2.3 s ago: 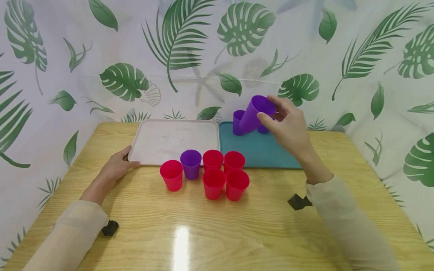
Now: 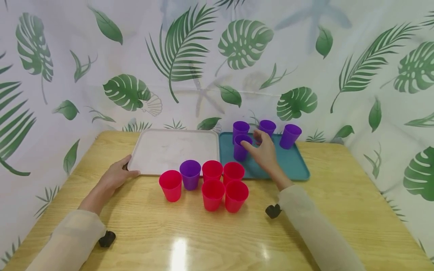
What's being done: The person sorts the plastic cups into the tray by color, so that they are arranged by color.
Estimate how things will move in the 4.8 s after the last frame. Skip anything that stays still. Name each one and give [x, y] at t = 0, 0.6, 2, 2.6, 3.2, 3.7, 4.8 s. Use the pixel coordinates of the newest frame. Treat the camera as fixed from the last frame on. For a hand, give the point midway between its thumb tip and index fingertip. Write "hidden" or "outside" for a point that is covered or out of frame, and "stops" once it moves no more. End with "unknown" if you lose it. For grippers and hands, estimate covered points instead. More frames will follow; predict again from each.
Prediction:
purple plastic cup: [191, 174] [191, 174] [191, 174] [191, 174] [191, 175] [198, 152] [275, 128]
right hand: [252, 136] [245, 134] [203, 162] [201, 163] [200, 167] [206, 146] [279, 121]

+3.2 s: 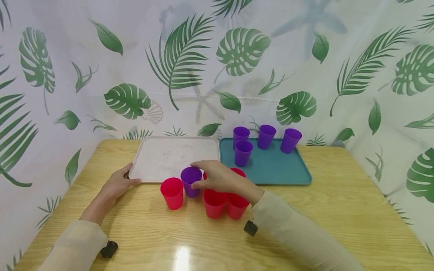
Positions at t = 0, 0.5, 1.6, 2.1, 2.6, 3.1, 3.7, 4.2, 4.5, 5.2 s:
purple plastic cup: [191, 181] [196, 158] [274, 132] [268, 141] [265, 144] [263, 148] stops
right hand: [200, 172] [207, 152] [279, 125] [272, 135] [272, 137] [269, 140] [270, 140] [285, 138] [299, 142] [305, 164]

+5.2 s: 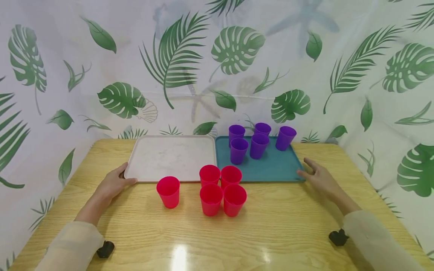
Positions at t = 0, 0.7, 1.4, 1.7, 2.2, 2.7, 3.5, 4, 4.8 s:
red plastic cup: [169, 192] [169, 192] [169, 192] [169, 192] [169, 192] [169, 192] [169, 192] [170, 192] [161, 169]
left hand: [146, 168] [146, 168] [146, 169] [145, 166] [158, 160] [173, 176] [181, 179] [184, 181] [173, 158]

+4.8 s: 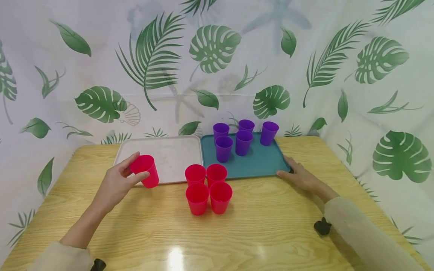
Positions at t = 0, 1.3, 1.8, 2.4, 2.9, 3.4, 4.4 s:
red plastic cup: [145, 171] [123, 143] [126, 145] stops
left hand: [157, 159] [134, 132] [136, 135] [137, 137] [118, 122] [153, 138] [191, 164]

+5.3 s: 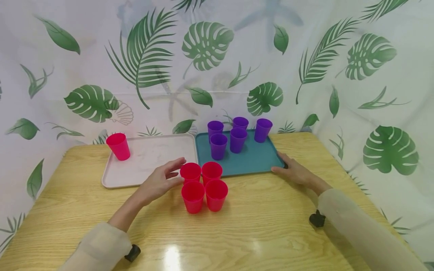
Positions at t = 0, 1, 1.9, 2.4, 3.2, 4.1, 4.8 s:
red plastic cup: [191, 173] [191, 173] [184, 172] [162, 156] [146, 140] stops
left hand: [195, 166] [200, 166] [193, 164] [173, 147] [156, 132] [156, 135] [149, 122]

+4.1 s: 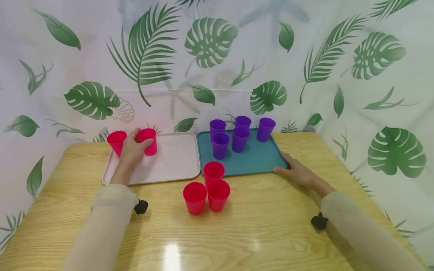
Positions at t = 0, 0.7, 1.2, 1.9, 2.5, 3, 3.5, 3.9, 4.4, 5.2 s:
red plastic cup: [195, 198] [195, 198] [195, 198] [195, 198] [195, 198] [195, 198] [194, 198] [194, 198] [185, 194] [149, 175]
left hand: [158, 133] [150, 120] [159, 128] [182, 160] [196, 177] [201, 183] [204, 184] [205, 184] [195, 180] [162, 163]

